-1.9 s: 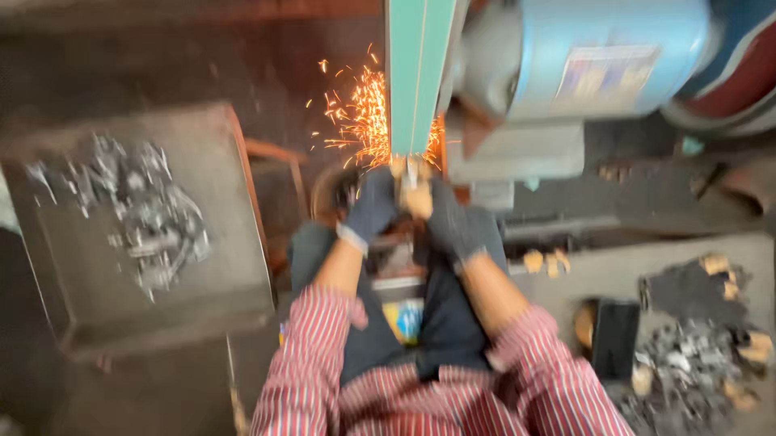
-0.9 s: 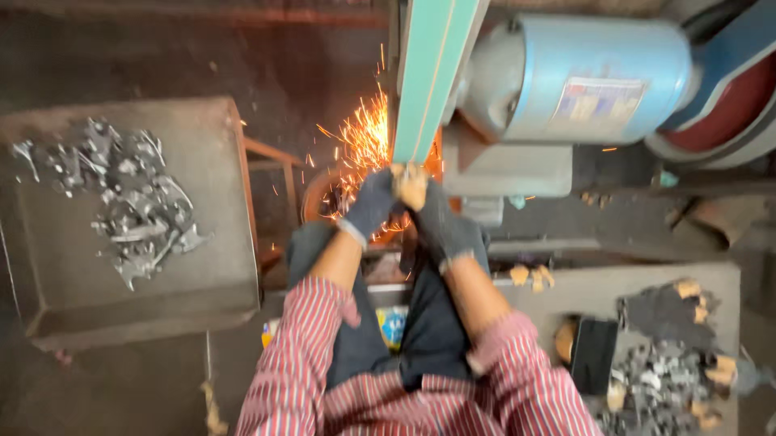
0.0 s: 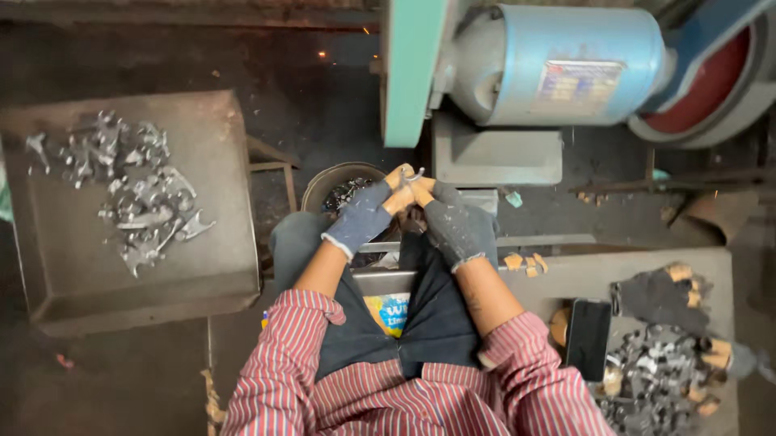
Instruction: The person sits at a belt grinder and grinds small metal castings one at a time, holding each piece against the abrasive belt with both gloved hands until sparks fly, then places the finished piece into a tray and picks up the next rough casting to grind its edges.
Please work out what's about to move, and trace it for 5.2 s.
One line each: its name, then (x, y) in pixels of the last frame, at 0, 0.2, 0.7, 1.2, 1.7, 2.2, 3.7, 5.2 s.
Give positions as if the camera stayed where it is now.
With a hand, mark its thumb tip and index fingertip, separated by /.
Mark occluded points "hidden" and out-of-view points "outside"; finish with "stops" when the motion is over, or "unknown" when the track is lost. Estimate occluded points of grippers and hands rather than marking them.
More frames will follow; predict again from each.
forked metal casting: (412, 178) (393, 159) (436, 160) hidden hidden hidden hidden hidden
forked metal casting: (193, 226) (193, 226) (193, 226) (193, 226) (282, 194) (394, 181) (422, 185) (404, 155)
left hand: (411, 197)/(410, 172) (389, 168)/(388, 162) (434, 175)/(425, 167) (302, 186)/(298, 176) (284, 207)/(256, 175) (385, 196)/(387, 200) (409, 206)/(399, 185) (404, 170)/(414, 163)
right hand: (413, 183)/(407, 181) (399, 168)/(397, 169) (449, 158)/(441, 157) (429, 169)/(428, 162) (353, 241)/(354, 214) (401, 183)/(383, 185) (420, 190)/(431, 168) (407, 156)/(404, 158)

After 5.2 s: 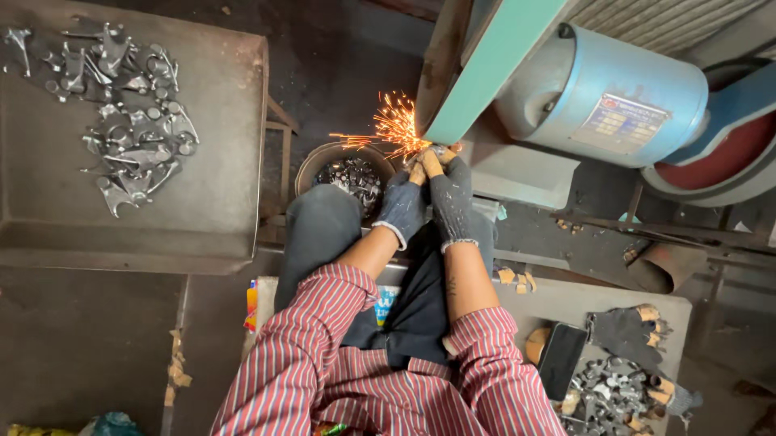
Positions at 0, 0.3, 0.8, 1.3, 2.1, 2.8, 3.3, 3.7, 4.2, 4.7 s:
forked metal casting: (427, 149) (427, 149) (434, 151) (443, 151) (432, 168) (431, 189) (431, 232) (426, 165) (424, 160) (435, 173)
left hand: (420, 164)/(430, 158) (420, 155)/(419, 155) (438, 157)/(432, 155) (451, 158)/(445, 159) (430, 184)/(436, 168) (415, 225)/(425, 186) (436, 257)/(441, 202) (424, 162)/(432, 164) (417, 181)/(423, 170) (428, 183)/(431, 173)
right hand: (429, 151)/(424, 152) (434, 157)/(426, 156) (451, 157)/(440, 154) (461, 159)/(448, 153) (430, 188)/(431, 159) (414, 196)/(427, 157) (432, 233)/(428, 209) (409, 183)/(410, 162) (409, 178)/(415, 171) (430, 182)/(429, 173)

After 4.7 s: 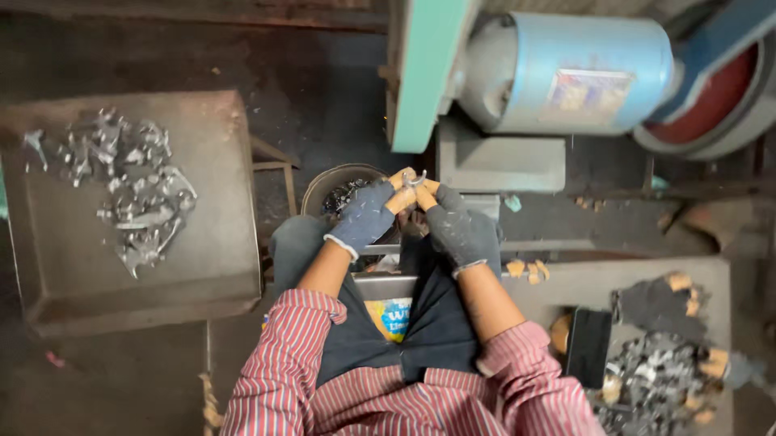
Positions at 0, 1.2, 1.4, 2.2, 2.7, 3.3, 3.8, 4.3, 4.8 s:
forked metal casting: (150, 218) (148, 197) (148, 193) (400, 195) (406, 157) (422, 156) (416, 180) (403, 160) (406, 163)
left hand: (413, 192)/(415, 181) (212, 203)/(200, 197) (189, 196)/(179, 193) (394, 209)/(394, 195) (394, 171)/(400, 167) (420, 164)/(420, 163) (415, 197)/(416, 184) (410, 171)/(409, 167) (407, 175)/(402, 161)
right hand: (417, 190)/(415, 181) (411, 197)/(411, 184) (365, 241)/(366, 218) (409, 195)/(391, 189) (409, 169)/(402, 168) (433, 160)/(423, 163) (418, 186)/(425, 166) (412, 165)/(412, 168) (413, 167)/(400, 164)

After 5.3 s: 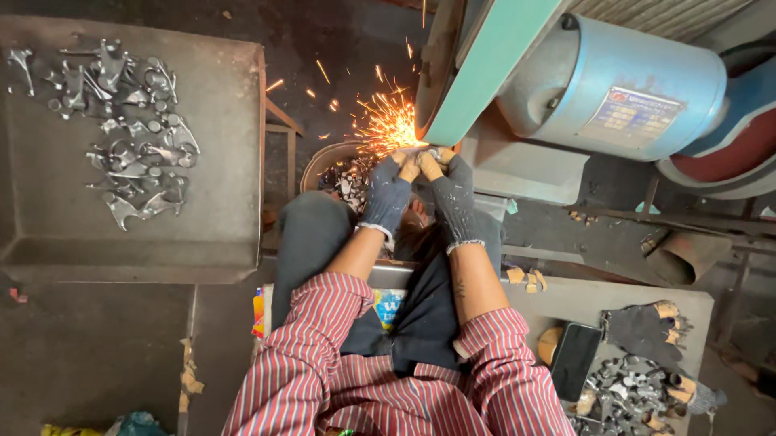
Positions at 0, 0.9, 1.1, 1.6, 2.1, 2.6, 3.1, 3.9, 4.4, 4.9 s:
forked metal casting: (420, 149) (449, 153) (451, 153) (435, 190) (428, 161) (430, 192) (432, 220) (427, 160) (433, 171) (459, 153)
left hand: (415, 162)/(418, 154) (450, 159)/(447, 156) (452, 161)/(453, 156) (432, 218)/(442, 183) (426, 182)/(435, 170) (415, 217)/(426, 172) (439, 252)/(447, 208) (425, 182)/(430, 167) (429, 178)/(430, 162) (452, 167)/(447, 166)
right hand: (425, 156)/(422, 156) (460, 158)/(449, 157) (458, 162)/(453, 157) (433, 207)/(435, 176) (422, 173)/(416, 167) (417, 221)/(439, 182) (434, 240)/(432, 210) (420, 174)/(417, 172) (434, 174)/(428, 171) (463, 167)/(455, 163)

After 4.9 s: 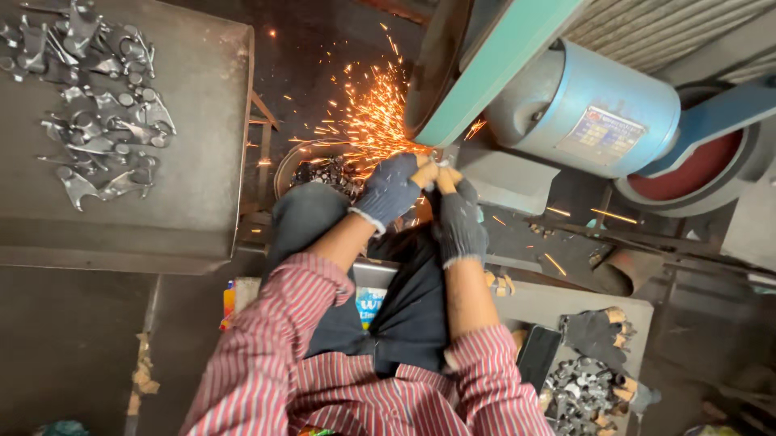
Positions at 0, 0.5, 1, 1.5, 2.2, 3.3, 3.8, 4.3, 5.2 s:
forked metal casting: (441, 159) (461, 150) hidden hidden hidden hidden hidden hidden hidden
forked metal casting: (145, 133) (145, 133) (166, 128) (400, 207) (410, 153) (427, 177) (411, 156) (422, 161) (426, 155)
left hand: (435, 171)/(429, 170) (443, 173)/(433, 157) (216, 140)/(208, 123) (387, 213)/(388, 200) (396, 158)/(400, 157) (415, 191)/(415, 178) (411, 165)/(409, 160) (407, 172)/(407, 163) (422, 158)/(420, 159)
right hand: (443, 172)/(435, 167) (462, 155)/(456, 151) (342, 212)/(350, 188) (417, 205)/(396, 204) (412, 164)/(406, 161) (423, 183)/(434, 166) (415, 164)/(411, 165) (420, 166)/(410, 164) (435, 160)/(425, 160)

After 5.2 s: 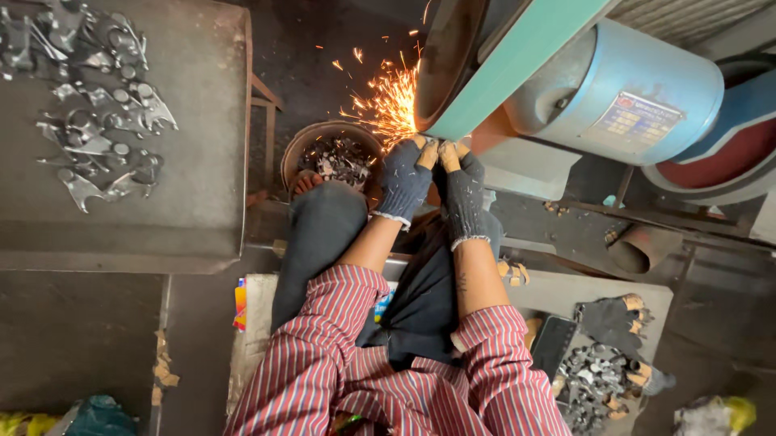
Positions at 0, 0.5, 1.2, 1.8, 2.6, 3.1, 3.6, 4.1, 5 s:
forked metal casting: (439, 140) (448, 144) (431, 157) (419, 152) (434, 186) (419, 165) (422, 183) (416, 141) hidden
left hand: (434, 143)/(432, 144) (448, 150)/(447, 148) (439, 184)/(444, 166) (425, 183)/(431, 159) (435, 218)/(443, 188) (414, 179)/(422, 163) (421, 210)/(434, 171) (415, 138)/(412, 141) (164, 150)/(156, 143)
right hand: (449, 144)/(437, 144) (466, 153)/(450, 151) (427, 182)/(424, 151) (415, 170)/(412, 149) (426, 215)/(432, 184) (408, 177)/(415, 156) (420, 192)/(416, 182) (420, 144)/(415, 141) (429, 182)/(428, 167)

